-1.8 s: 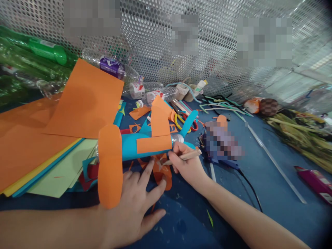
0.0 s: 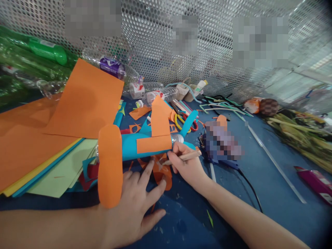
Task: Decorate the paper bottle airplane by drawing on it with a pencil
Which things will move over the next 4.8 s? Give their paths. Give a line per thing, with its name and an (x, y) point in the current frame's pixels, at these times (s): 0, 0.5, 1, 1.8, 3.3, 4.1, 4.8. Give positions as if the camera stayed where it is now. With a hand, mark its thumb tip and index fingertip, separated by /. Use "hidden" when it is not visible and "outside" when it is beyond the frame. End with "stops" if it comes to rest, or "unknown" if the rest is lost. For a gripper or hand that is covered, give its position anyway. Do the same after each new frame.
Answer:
wooden pencil: (182, 158) (182, 158) (188, 159) (187, 160) (181, 157) stops
left hand: (160, 208)/(164, 183) (162, 212)/(164, 183) (164, 216)/(164, 178) (166, 213)/(164, 177) (162, 209)/(164, 178) stops

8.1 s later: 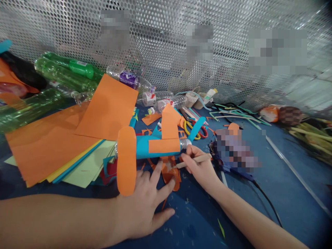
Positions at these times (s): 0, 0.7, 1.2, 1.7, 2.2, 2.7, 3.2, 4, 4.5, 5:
wooden pencil: (192, 161) (192, 162) (192, 162) (191, 162) (190, 163) (192, 162) (193, 162) (192, 162) (201, 157) (198, 159)
right hand: (182, 154)/(190, 161) (182, 154)/(190, 161) (181, 155)/(190, 162) (180, 155)/(189, 162) (179, 155)/(188, 163) (181, 155)/(190, 162) (182, 154)/(192, 162) (182, 155)/(191, 161) (197, 144)/(198, 157) (190, 144)/(192, 162)

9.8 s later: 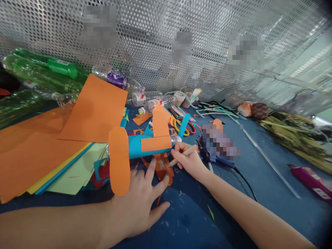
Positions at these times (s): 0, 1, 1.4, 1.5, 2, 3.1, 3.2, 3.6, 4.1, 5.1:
right hand: (171, 152)/(179, 158) (172, 152)/(180, 157) (172, 151)/(181, 157) (173, 151)/(181, 157) (172, 152)/(180, 157) (173, 145)/(180, 154) stops

